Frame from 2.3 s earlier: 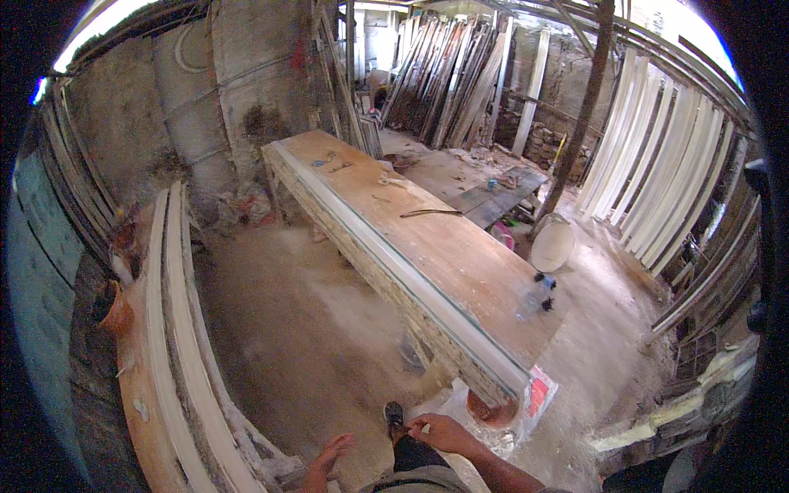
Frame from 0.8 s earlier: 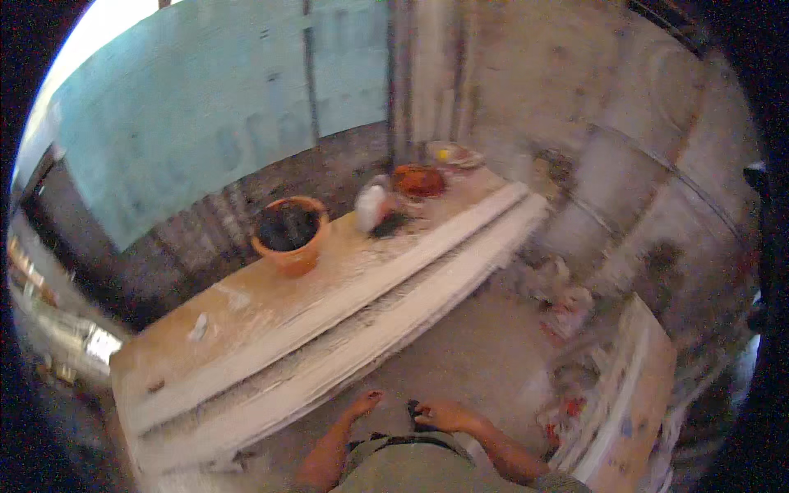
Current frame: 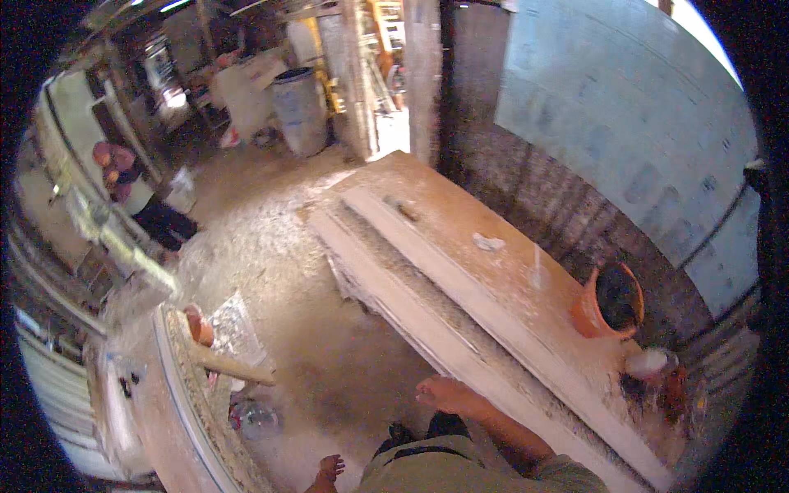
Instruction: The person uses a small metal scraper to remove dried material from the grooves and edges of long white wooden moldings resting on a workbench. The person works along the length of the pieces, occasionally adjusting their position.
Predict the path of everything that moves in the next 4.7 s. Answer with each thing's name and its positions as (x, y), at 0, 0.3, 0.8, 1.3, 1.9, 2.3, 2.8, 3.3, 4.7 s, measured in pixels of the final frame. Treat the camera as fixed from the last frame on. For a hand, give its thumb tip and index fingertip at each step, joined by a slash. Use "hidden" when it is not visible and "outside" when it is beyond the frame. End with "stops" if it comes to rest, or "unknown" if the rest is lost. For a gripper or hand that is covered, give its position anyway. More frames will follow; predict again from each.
small brush-like scraper with dark handle: (402, 208) (402, 208) (401, 214) (419, 235) (377, 202) (406, 225) (388, 209) (406, 229) (339, 167)
left hand: (335, 451)/(340, 452) (335, 449)/(340, 448) (321, 404)/(322, 405) (318, 392)/(320, 395) (291, 330)/(293, 334) (274, 331)/(276, 334) (288, 351)/(291, 355) (290, 348)/(292, 353) (342, 178)/(348, 182)
right hand: (419, 400)/(421, 391) (403, 291)/(405, 288) (408, 217)/(408, 211) (421, 243)/(421, 237) (385, 208)/(390, 210) (410, 231)/(413, 233) (392, 213)/(394, 215) (408, 233)/(410, 236) (337, 187)/(347, 184)

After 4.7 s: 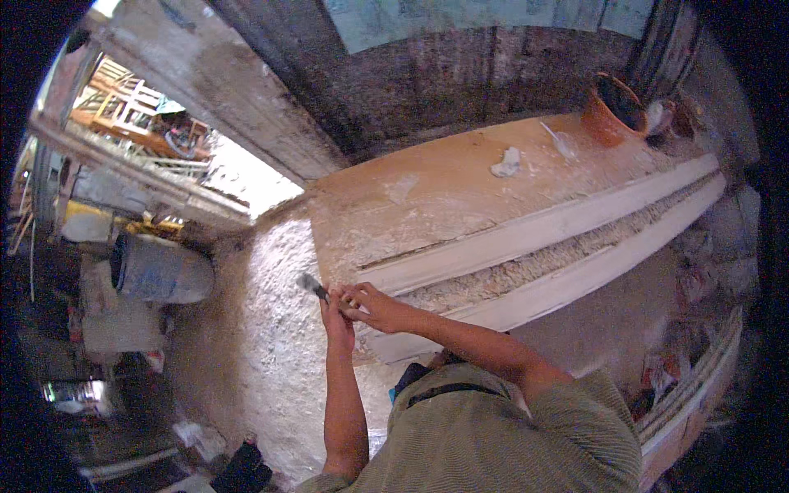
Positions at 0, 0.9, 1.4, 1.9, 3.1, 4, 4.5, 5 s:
small brush-like scraper with dark handle: (318, 290) (515, 219) (553, 212) (511, 232) (540, 213) (460, 234) (483, 226) (523, 215)
left hand: (335, 292)/(339, 284) (506, 222)/(499, 215) (544, 217)/(541, 211) (509, 243)/(504, 235) (532, 225)/(526, 220) (452, 244)/(446, 240) (483, 235)/(478, 230) (519, 223)/(512, 217)
right hand: (354, 308)/(348, 288) (576, 322)/(575, 317) (594, 323)/(593, 320) (592, 329)/(592, 327) (568, 333)/(564, 331) (512, 353)/(512, 348) (545, 358)/(545, 353) (612, 315)/(609, 313)

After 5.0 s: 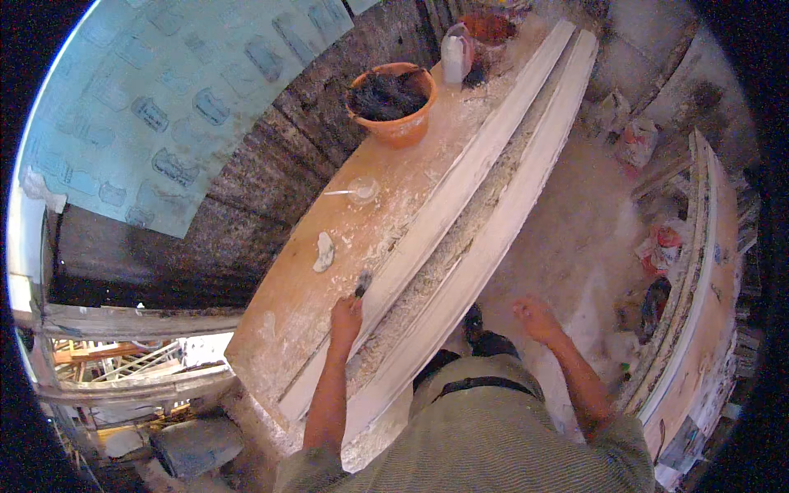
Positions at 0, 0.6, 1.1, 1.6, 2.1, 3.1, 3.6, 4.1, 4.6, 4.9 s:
small brush-like scraper with dark handle: (361, 288) (428, 249) (401, 260) (378, 273) (359, 294) (402, 275) (386, 312) (387, 305) (403, 287) (328, 379)
left hand: (360, 300)/(355, 296) (426, 278)/(424, 270) (359, 380)/(349, 382) (437, 366)/(422, 383) (437, 348)/(414, 367) (437, 349)/(415, 366) (439, 350)/(415, 366) (439, 351)/(414, 363) (431, 378)/(404, 390) (416, 404)/(390, 414)
right hand: (514, 311)/(514, 307) (445, 302)/(441, 292) (421, 257)/(406, 253) (390, 252)/(383, 260) (371, 277)/(365, 280) (427, 264)/(409, 271) (408, 298)/(393, 299) (399, 299)/(395, 296) (414, 283)/(404, 286) (336, 371)/(332, 364)

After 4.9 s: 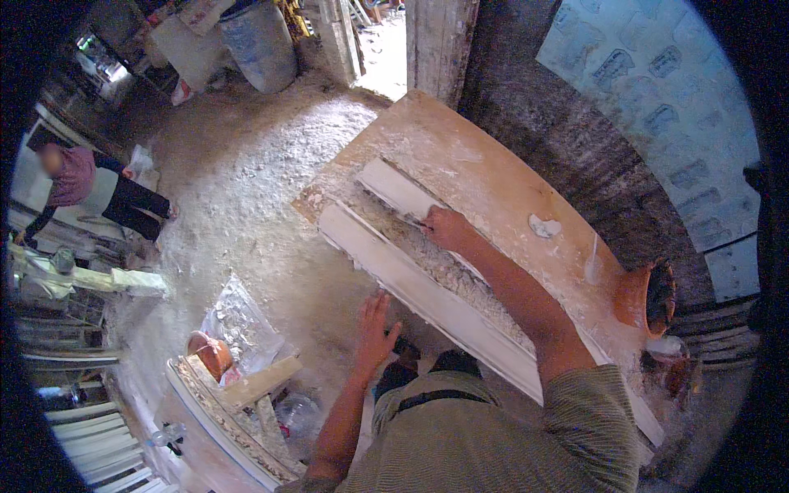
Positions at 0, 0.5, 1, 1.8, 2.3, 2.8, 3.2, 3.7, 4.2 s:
small brush-like scraper with dark handle: (417, 222) (481, 275) (406, 228) (408, 213) (379, 195) (382, 153) hidden hidden hidden
left hand: (398, 326)/(385, 298) (366, 326)/(358, 309) (378, 284)/(378, 271) (296, 225)/(300, 219) (318, 218)/(324, 214) (301, 239)/(304, 232) (290, 268)/(291, 262) stops
right hand: (430, 233)/(434, 227) (486, 283)/(488, 278) (416, 238)/(419, 234) (408, 217)/(413, 222) (382, 203)/(386, 204) (391, 152)/(395, 152) (379, 145)/(381, 140) (373, 143)/(375, 138) (380, 148)/(383, 141)

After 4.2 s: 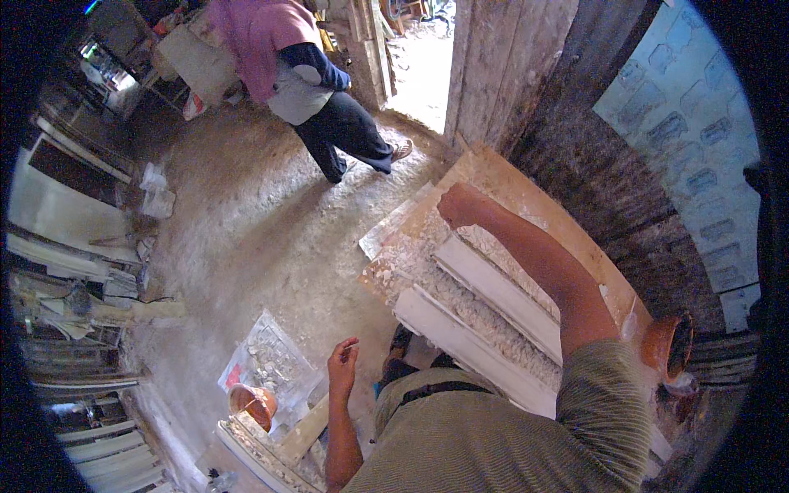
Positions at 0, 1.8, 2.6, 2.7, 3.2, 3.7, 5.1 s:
small brush-like scraper with dark handle: hidden hidden (402, 280) (413, 278) (490, 307) (515, 328) (574, 369)
left hand: (356, 349)/(355, 341) (359, 356)/(358, 349) (390, 311)/(396, 298) (413, 297)/(415, 286) (474, 312)/(484, 302) (498, 323)/(512, 325) (568, 371)/(572, 362)
right hand: (454, 221)/(456, 213) (442, 245)/(442, 240) (418, 310)/(412, 285) (420, 330)/(418, 302) (534, 407)/(543, 405) (511, 423)/(514, 420) (538, 451)/(538, 448)

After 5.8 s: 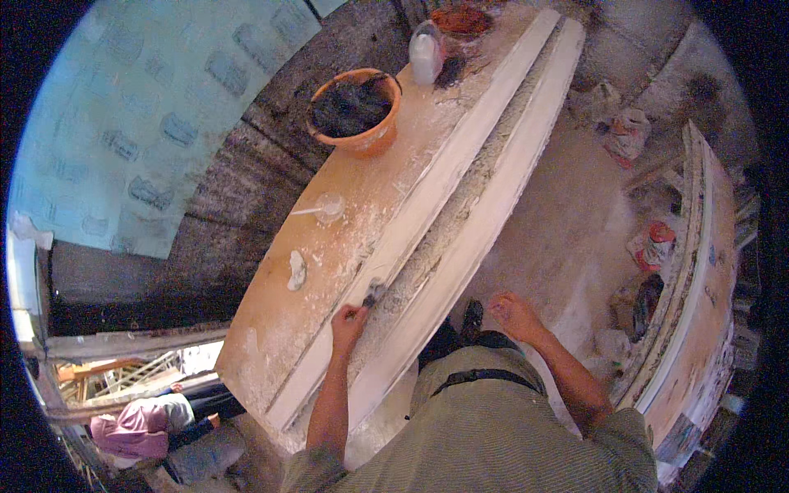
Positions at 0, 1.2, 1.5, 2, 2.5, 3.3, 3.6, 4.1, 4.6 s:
small brush-like scraper with dark handle: (371, 297) (437, 200) (430, 214) (439, 199) (444, 187) (500, 117) (483, 128) (483, 145) (481, 137)
left hand: (366, 308)/(362, 311) (433, 209)/(426, 214) (429, 216)/(421, 224) (436, 209)/(429, 214) (440, 195)/(432, 203) (499, 126)/(496, 134) (486, 172)/(475, 169) (557, 349)/(551, 353) (517, 262)/(510, 270)
right hand: (496, 314)/(493, 308) (533, 259)/(531, 256) (539, 249)/(537, 245) (546, 235)/(547, 235) (538, 254)/(536, 251) (521, 154)/(516, 148) (500, 133)/(484, 125) (494, 136)/(486, 138) (490, 130)/(491, 134)

